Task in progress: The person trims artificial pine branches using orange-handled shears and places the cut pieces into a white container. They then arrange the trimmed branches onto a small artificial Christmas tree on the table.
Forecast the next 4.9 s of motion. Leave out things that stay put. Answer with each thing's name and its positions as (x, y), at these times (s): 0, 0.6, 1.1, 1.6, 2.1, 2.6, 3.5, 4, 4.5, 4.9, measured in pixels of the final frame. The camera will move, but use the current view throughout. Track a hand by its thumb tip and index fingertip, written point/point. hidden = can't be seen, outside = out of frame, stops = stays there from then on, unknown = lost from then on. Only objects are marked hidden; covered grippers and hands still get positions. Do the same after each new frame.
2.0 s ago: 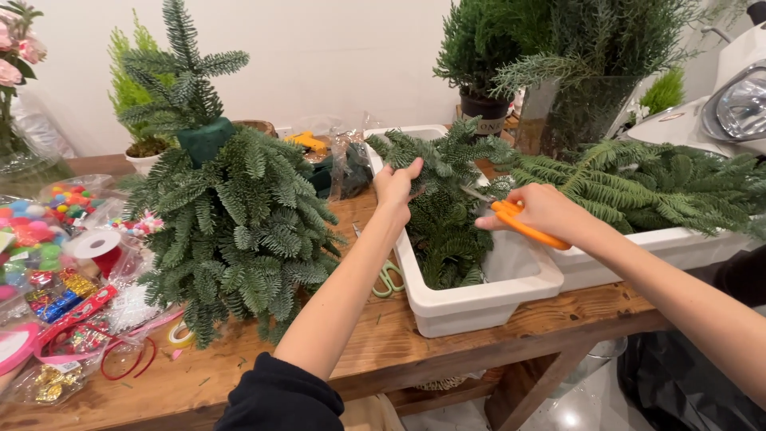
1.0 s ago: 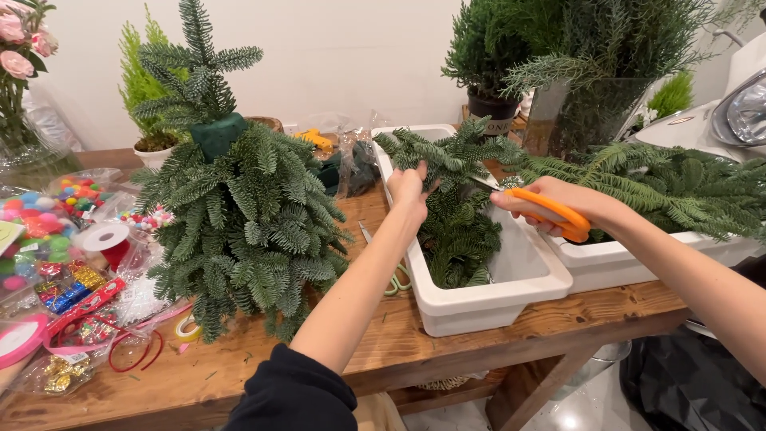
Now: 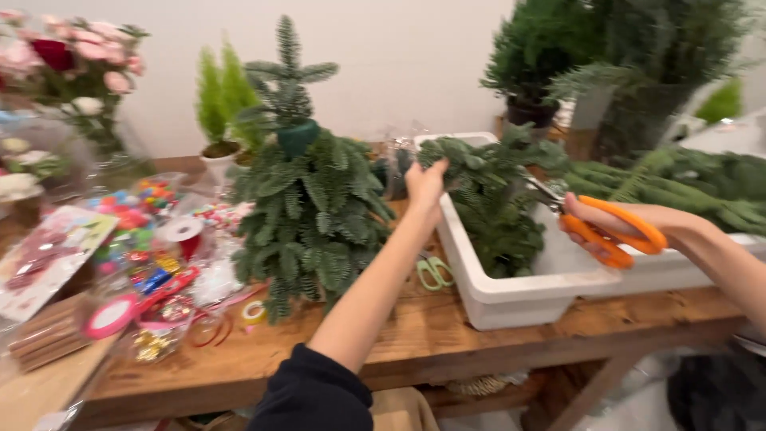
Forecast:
orange-handled shears: (592, 220) (583, 221) (580, 214) (578, 204) (576, 207) (568, 218) (501, 293) (417, 323) stops
small pine sprig: (455, 158) (473, 160) (468, 171) (467, 170) (471, 171) (474, 177) (340, 230) (298, 266) (320, 247) (315, 283)
left hand: (445, 161)/(439, 158) (460, 162)/(453, 157) (453, 172)/(431, 178) (452, 173)/(436, 177) (459, 175)/(447, 177) (460, 180)/(450, 183) (333, 242)/(311, 235) (260, 271)/(259, 288) (317, 272)/(285, 261) (300, 258)/(305, 267)
right hand: (561, 197)/(600, 241) (548, 197)/(567, 236) (548, 216)/(570, 230) (535, 243)/(579, 194) (561, 227)/(573, 201) (553, 229)/(567, 213) (456, 316)/(482, 304) (406, 342)/(418, 306) (336, 250)/(336, 258) (317, 265)/(327, 280)

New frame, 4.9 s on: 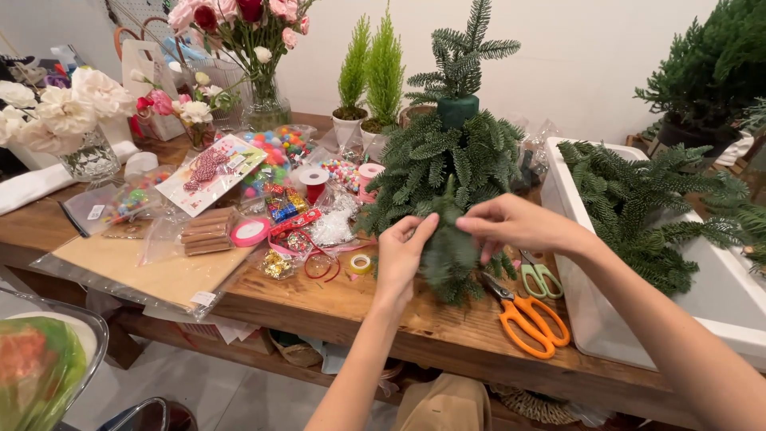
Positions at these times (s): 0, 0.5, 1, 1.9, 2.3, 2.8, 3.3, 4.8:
small pine sprig: (449, 243) (445, 234) (447, 200) (453, 195) (453, 192) (426, 220) (453, 163) (452, 173)
left hand: (440, 216)/(440, 226) (432, 214)/(427, 217) (435, 173)/(432, 184) (438, 173)/(433, 183) (440, 172)/(435, 182) (432, 200)/(412, 204) (451, 140)/(435, 147) (445, 151)/(425, 159)
right hand: (460, 226)/(460, 244) (468, 171)/(440, 160) (482, 165)/(465, 162) (480, 191)/(468, 164) (472, 170)/(465, 175) (479, 203)/(457, 213) (486, 184)/(462, 198) (562, 162)/(531, 184)

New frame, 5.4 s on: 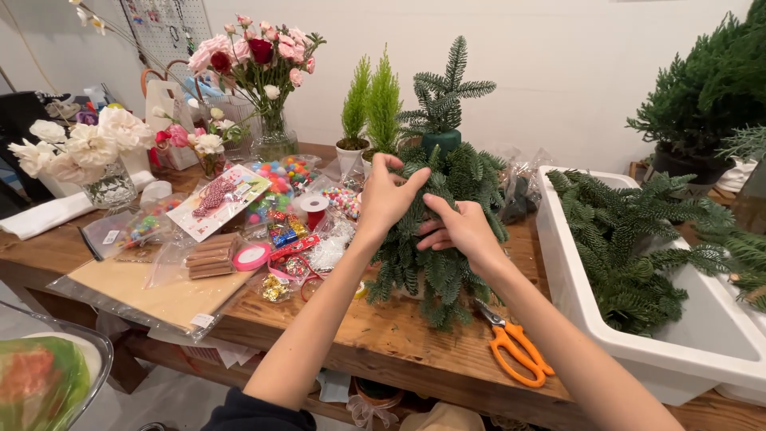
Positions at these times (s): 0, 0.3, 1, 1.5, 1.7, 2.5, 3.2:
small pine sprig: (431, 194) (429, 192) (423, 189) (417, 191) (416, 190) (422, 181) (429, 191)
left hand: (431, 173)/(401, 169) (446, 163)/(434, 180) (434, 167)/(424, 177) (428, 168)/(421, 176) (426, 170)/(420, 179) (442, 163)/(421, 169) (428, 167)/(423, 173)
right hand: (423, 194)/(422, 219) (433, 190)/(433, 215) (432, 117)/(448, 126) (427, 121)/(437, 138) (431, 123)/(440, 138) (428, 128)/(439, 140) (429, 128)/(443, 145)

